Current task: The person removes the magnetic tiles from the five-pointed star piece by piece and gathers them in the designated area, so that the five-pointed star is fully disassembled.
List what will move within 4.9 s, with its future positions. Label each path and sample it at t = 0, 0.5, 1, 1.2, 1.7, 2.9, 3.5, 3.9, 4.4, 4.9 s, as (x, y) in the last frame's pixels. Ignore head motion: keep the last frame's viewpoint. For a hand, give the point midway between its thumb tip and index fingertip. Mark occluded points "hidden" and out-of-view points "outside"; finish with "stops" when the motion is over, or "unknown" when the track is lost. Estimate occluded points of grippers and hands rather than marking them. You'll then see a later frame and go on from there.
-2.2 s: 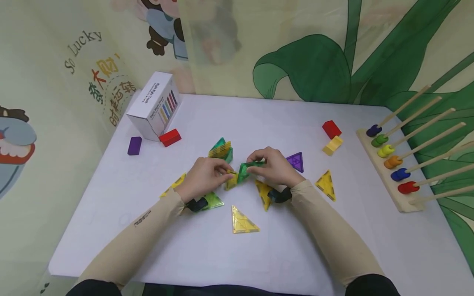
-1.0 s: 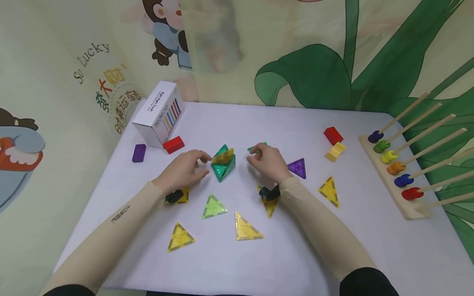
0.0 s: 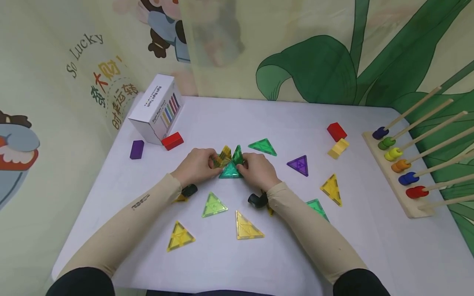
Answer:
green triangular magnetic tile: (238, 155) (233, 156) (238, 162) (241, 161) (241, 161) (240, 154) (258, 141) (249, 152) stops
teal triangular magnetic tile: (230, 172) (229, 168) (230, 174) (232, 176) (236, 179) (229, 176) (229, 176) (229, 176) (229, 178) (236, 175)
teal triangular magnetic tile: hidden hidden hidden (214, 153) (218, 155) hidden (215, 163) (216, 164) (216, 166) (214, 161)
right hand: (238, 168) (228, 164) (233, 167) (235, 168) (238, 164) (237, 163) (258, 143) (251, 149) (224, 168) (230, 168)

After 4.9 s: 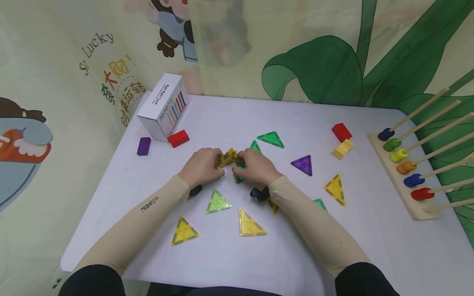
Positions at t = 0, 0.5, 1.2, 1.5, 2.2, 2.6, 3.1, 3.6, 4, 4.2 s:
green triangular magnetic tile: (255, 146) (255, 146) (255, 146) (256, 149) (261, 157) (263, 161) stops
teal triangular magnetic tile: (240, 173) (257, 175) (257, 175) (257, 175) (261, 175) (260, 172) (255, 170) (254, 171) (254, 173) (251, 174)
yellow triangular magnetic tile: (232, 155) (240, 157) (254, 161) (257, 157) (260, 148) (264, 145) (263, 146) (265, 150) (279, 153) (288, 151)
left hand: (220, 165) (217, 163) (223, 157) (246, 174) (255, 183) (257, 174) (254, 171) (253, 167) (253, 173) (250, 174)
right hand: (234, 166) (245, 161) (257, 163) (258, 163) (260, 156) (262, 153) (259, 153) (261, 158) (285, 161) (295, 160)

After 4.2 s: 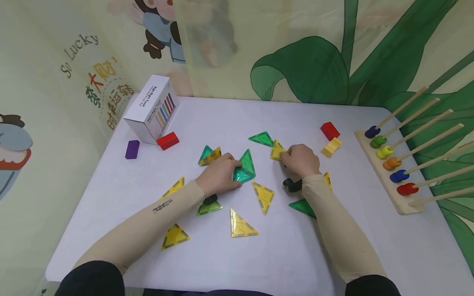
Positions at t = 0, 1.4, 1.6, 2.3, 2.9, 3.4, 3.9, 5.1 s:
green triangular magnetic tile: (247, 161) (241, 170) (242, 172) (253, 167) (263, 158) (264, 157) (263, 160) (270, 159)
teal triangular magnetic tile: (242, 174) (233, 179) (232, 180) (229, 190) (233, 196) stops
teal triangular magnetic tile: (206, 152) (206, 152) (206, 152) (206, 152) (206, 152) (206, 152) hidden (213, 162)
yellow triangular magnetic tile: (277, 150) (293, 141) stops
left hand: (241, 175) (232, 179) (232, 180) (229, 185) (233, 192) (225, 176) (212, 161) (220, 162)
right hand: (285, 160) (247, 167) (241, 174) (258, 161) (272, 153) (271, 152) (253, 158) (218, 156)

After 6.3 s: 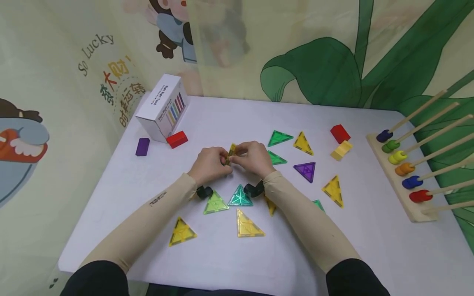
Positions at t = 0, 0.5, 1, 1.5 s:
yellow triangular magnetic tile: (229, 155) (229, 154) (232, 163) (232, 166)
yellow triangular magnetic tile: (233, 150) (239, 157) (247, 152) (251, 141)
right hand: (231, 155) (239, 152) (247, 145) (253, 137)

